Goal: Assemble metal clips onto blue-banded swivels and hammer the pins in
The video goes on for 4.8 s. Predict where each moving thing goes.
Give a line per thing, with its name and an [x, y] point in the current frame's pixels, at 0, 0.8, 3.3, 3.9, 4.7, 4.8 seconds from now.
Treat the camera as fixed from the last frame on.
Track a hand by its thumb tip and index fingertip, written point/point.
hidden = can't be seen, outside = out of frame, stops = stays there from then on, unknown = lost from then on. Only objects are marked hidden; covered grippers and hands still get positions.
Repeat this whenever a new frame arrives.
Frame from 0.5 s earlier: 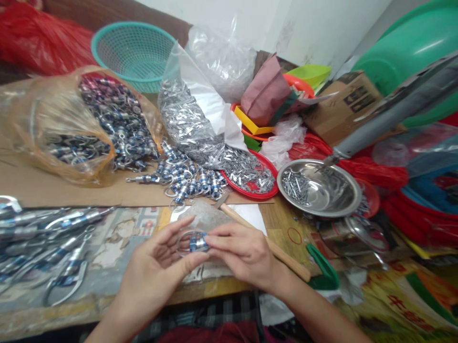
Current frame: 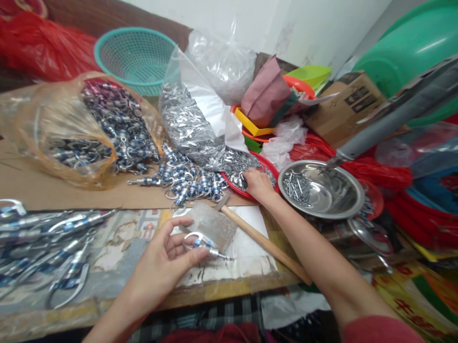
blue-banded metal swivel hook: hidden hidden [159, 181] [205, 233] [208, 247] [205, 250]
left hand: [208, 246]/[191, 223] [206, 249]/[187, 226] [162, 186]/[149, 161] [207, 238]/[212, 230] [202, 245]/[206, 247] [200, 244]/[206, 244]
right hand: [249, 183]/[242, 181] [209, 234]/[195, 217] [252, 175]/[247, 178] [213, 233]/[208, 235] [222, 261]/[209, 257] [224, 256]/[209, 256]

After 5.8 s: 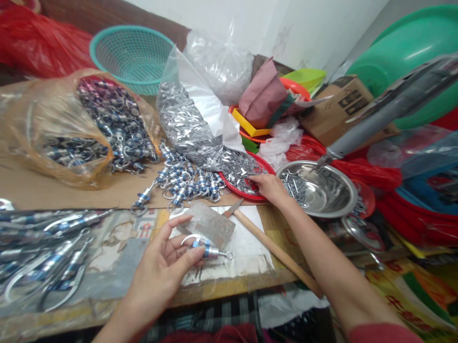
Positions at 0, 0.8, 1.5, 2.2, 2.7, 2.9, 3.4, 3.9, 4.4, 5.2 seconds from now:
wooden-handled hammer: [270, 245] [270, 245] [270, 245] [270, 245] [270, 245] [256, 231] [264, 259] [259, 235] [268, 249] [268, 249]
left hand: [208, 243]/[191, 218] [205, 245]/[186, 216] [205, 245]/[187, 216] [204, 244]/[187, 215] [204, 245]/[186, 216] [205, 246]/[186, 215] [205, 245]/[186, 215] [205, 246]/[200, 245] [202, 242]/[205, 242] [199, 244]/[206, 239]
right hand: [258, 182]/[247, 178] [214, 235]/[209, 244] [215, 238]/[201, 238] [205, 237]/[201, 227] [213, 225]/[204, 225] [248, 232]/[247, 216] [249, 256]/[228, 229] [249, 229]/[243, 216] [248, 185]/[242, 181] [203, 240]/[209, 231]

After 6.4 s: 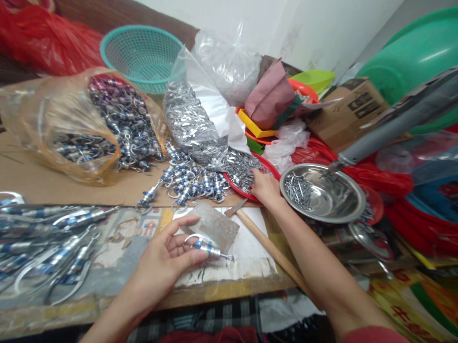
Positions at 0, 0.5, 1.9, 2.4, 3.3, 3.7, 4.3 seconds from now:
wooden-handled hammer: [270, 248] [270, 248] [263, 237] [258, 248] [276, 251] stops
left hand: [210, 249]/[197, 219] [208, 250]/[197, 214] [209, 251]/[197, 211] [210, 249]/[201, 215] [201, 247]/[207, 243] [200, 248]/[208, 243] [200, 243]/[205, 232]
right hand: [253, 185]/[251, 172] [228, 226]/[221, 226] [257, 246]/[248, 218] [256, 251]/[244, 225] [253, 183]/[255, 178] [252, 185]/[253, 179] [240, 189]/[235, 187]

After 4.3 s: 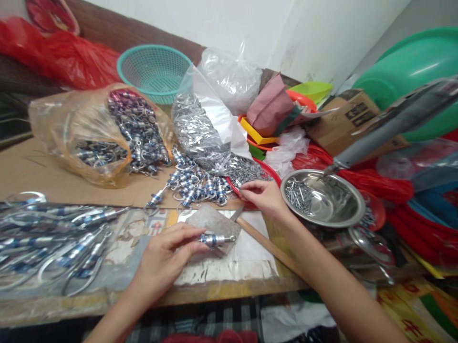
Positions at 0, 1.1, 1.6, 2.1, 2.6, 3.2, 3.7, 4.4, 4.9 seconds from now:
wooden-handled hammer: [275, 251] [275, 251] [275, 251] [275, 251] [275, 251] [271, 236] [261, 256] [281, 253] [281, 253]
blue-banded metal swivel hook: [211, 239] [202, 249] [210, 244] [207, 241] [202, 241] [207, 243] [205, 245] [142, 220] [103, 204]
blue-banded metal swivel hook: [156, 199] [156, 199] [156, 199] [156, 199] [156, 199] [156, 199] [156, 199] [156, 200] [204, 227]
left hand: [203, 242]/[208, 232] [202, 241]/[203, 240] [213, 245]/[197, 226] [208, 248]/[190, 229] [208, 248]/[205, 231] [212, 247]/[202, 215] [213, 248]/[200, 213] [159, 202]/[158, 204] [187, 225]/[196, 210]
right hand: [241, 192]/[236, 191] [226, 251]/[207, 248] [255, 188]/[248, 177] [233, 208]/[229, 208] [220, 248]/[203, 247] [260, 239]/[256, 217] [253, 253]/[236, 229] [253, 190]/[250, 188] [242, 187]/[240, 188]

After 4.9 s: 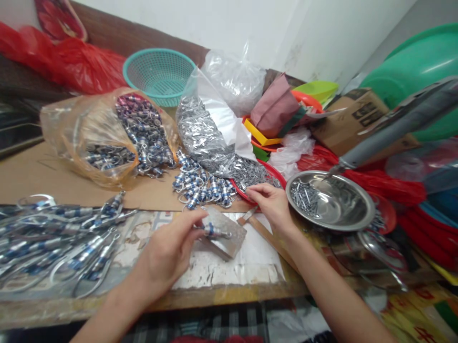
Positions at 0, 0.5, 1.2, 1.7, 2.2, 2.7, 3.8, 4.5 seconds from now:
blue-banded metal swivel hook: [212, 231] [213, 235] [217, 244] [215, 252] [215, 253] [219, 254] [215, 251] [214, 254]
left hand: [194, 228]/[203, 213] [207, 238]/[209, 210] [211, 245]/[221, 243] [211, 245]/[213, 254] [212, 246]/[211, 232] [221, 254]/[200, 221] stops
right hand: [248, 190]/[246, 191] [221, 229]/[216, 217] [221, 242]/[231, 222] [233, 268]/[217, 263] [221, 265]/[215, 258] [267, 195]/[260, 193] [225, 242]/[221, 250] [222, 243]/[204, 235]

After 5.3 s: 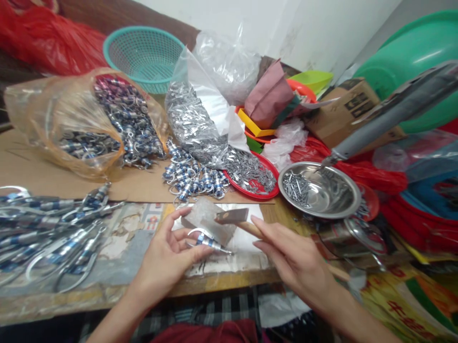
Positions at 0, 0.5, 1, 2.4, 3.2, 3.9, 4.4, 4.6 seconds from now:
wooden-handled hammer: [272, 239] [263, 247] [268, 236] stops
left hand: [214, 244]/[191, 210] [214, 245]/[192, 210] [207, 246]/[205, 236] [205, 236]/[207, 231] [210, 241]/[203, 220] [207, 239]/[188, 225] stops
right hand: [263, 244]/[250, 218] [253, 246]/[241, 222] [255, 184]/[250, 184] [219, 255]/[211, 244] [225, 227]/[219, 225] [244, 185]/[239, 185] [213, 233]/[201, 237] [212, 245]/[203, 239]

